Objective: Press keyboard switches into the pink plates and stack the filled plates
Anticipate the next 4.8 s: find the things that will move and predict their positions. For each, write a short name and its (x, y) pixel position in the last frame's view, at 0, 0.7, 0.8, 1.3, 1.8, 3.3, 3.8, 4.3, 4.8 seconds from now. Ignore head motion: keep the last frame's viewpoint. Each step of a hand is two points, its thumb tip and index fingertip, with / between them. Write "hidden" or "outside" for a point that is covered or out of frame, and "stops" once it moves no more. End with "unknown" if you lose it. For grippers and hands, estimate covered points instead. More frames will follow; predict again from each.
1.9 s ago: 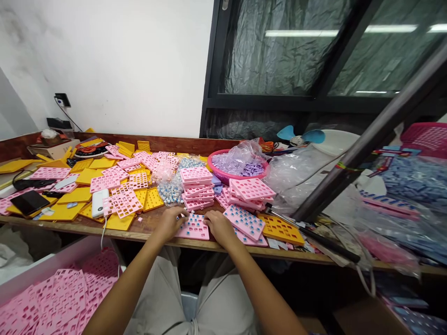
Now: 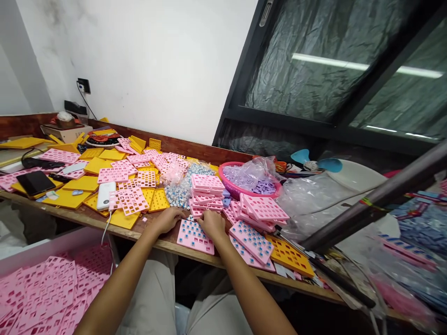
left hand: (182, 217)/(188, 219) (186, 228)/(194, 225) (192, 231)/(198, 229) (199, 241)/(196, 239) (196, 237)/(196, 239) (181, 209)/(182, 209) (182, 207)/(182, 208) (202, 240)/(210, 236) (202, 241)/(208, 240)
right hand: (199, 218)/(203, 221) (212, 222)/(208, 219) (212, 225)/(209, 223) (205, 230)/(204, 231) (207, 231)/(204, 232) (198, 224)/(196, 220) (213, 237)/(211, 234) (209, 241)/(212, 241) (215, 240)/(215, 244)

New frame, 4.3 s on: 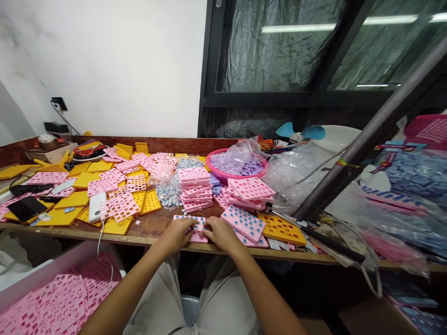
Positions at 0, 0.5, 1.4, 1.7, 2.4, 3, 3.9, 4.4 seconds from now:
left hand: (192, 231)/(200, 225) (192, 232)/(198, 230) (193, 232)/(195, 232) (194, 232)/(196, 234) (181, 213)/(185, 207) (181, 225)/(186, 222) (179, 226)/(182, 224) (199, 233)/(203, 231)
right hand: (200, 231)/(203, 231) (206, 229)/(206, 232) (203, 228)/(199, 230) (203, 228)/(199, 230) (203, 229)/(200, 230) (203, 239)/(202, 238) (182, 209)/(183, 210) (210, 233)/(212, 232)

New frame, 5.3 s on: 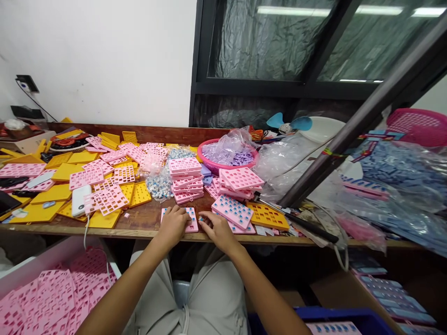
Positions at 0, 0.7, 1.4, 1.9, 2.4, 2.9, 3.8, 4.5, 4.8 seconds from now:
pink plate with blue switches: (180, 220) (178, 218) (191, 215) (239, 209) stops
pink perforated plate: (184, 165) (184, 165) (184, 165) (184, 165) (186, 165) (187, 165) (160, 221) (177, 223) (171, 217)
left hand: (189, 220)/(191, 222) (183, 232)/(182, 210) (191, 230)/(189, 203) (241, 223)/(237, 200) (180, 174)/(181, 168) (184, 176)/(180, 156) (160, 232)/(157, 222) (156, 189)/(157, 183) (164, 178)/(154, 167)
right hand: (200, 222)/(196, 218) (191, 227)/(187, 226) (239, 227)/(241, 217) (257, 229)/(262, 216) (240, 230)/(246, 215) (240, 230)/(246, 215) (238, 230)/(245, 216) (178, 235)/(171, 224) (171, 222)/(163, 213)

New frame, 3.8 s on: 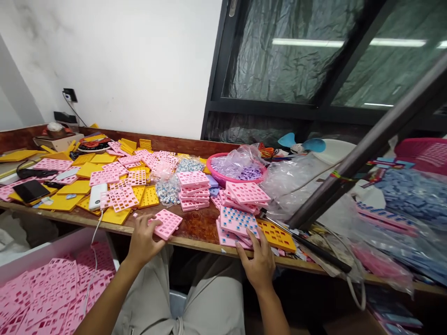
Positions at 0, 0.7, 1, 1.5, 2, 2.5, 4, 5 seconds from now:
pink perforated plate: (166, 223) (181, 228) (175, 222) stops
left hand: (164, 234)/(163, 224) (165, 193)/(166, 188) (173, 185)/(164, 173) (162, 174)/(158, 177) (166, 184)/(161, 175) (166, 180)/(165, 174) (166, 209)/(169, 209) (167, 206)/(174, 208)
right hand: (240, 243)/(248, 230) (180, 239)/(175, 228) (175, 226)/(169, 216) unknown

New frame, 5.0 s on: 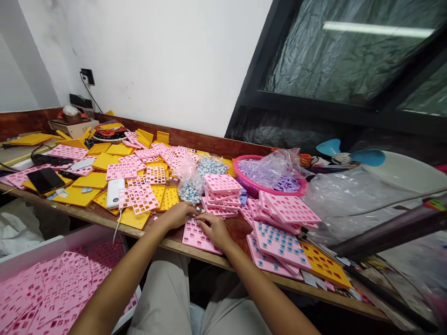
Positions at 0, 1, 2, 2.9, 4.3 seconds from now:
left hand: (192, 214)/(199, 217) (186, 225)/(189, 224) (188, 223)/(190, 225) (205, 208)/(203, 211) (190, 231)/(196, 228)
right hand: (198, 222)/(193, 219) (196, 221)/(194, 223) (203, 218)/(198, 215) (204, 225)/(202, 226) (196, 201)/(194, 199)

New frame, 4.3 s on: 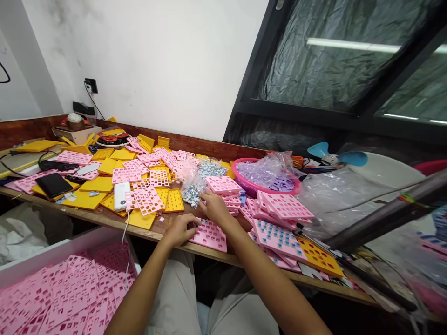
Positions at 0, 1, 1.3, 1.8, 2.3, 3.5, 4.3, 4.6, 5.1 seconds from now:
left hand: (196, 229)/(202, 226) (195, 227)/(201, 229) (197, 226)/(202, 229) (194, 228)/(197, 232) (194, 199)/(197, 197) (188, 213)/(193, 209) (191, 212)/(195, 206) (201, 223)/(209, 218) (200, 224)/(204, 222)
right hand: (200, 201)/(198, 200) (214, 224)/(209, 218) (215, 223)/(210, 222) (212, 223)/(208, 219) (212, 223)/(209, 223) (201, 216)/(197, 216) (214, 215)/(207, 213) (220, 222)/(217, 218) (216, 226)/(212, 223)

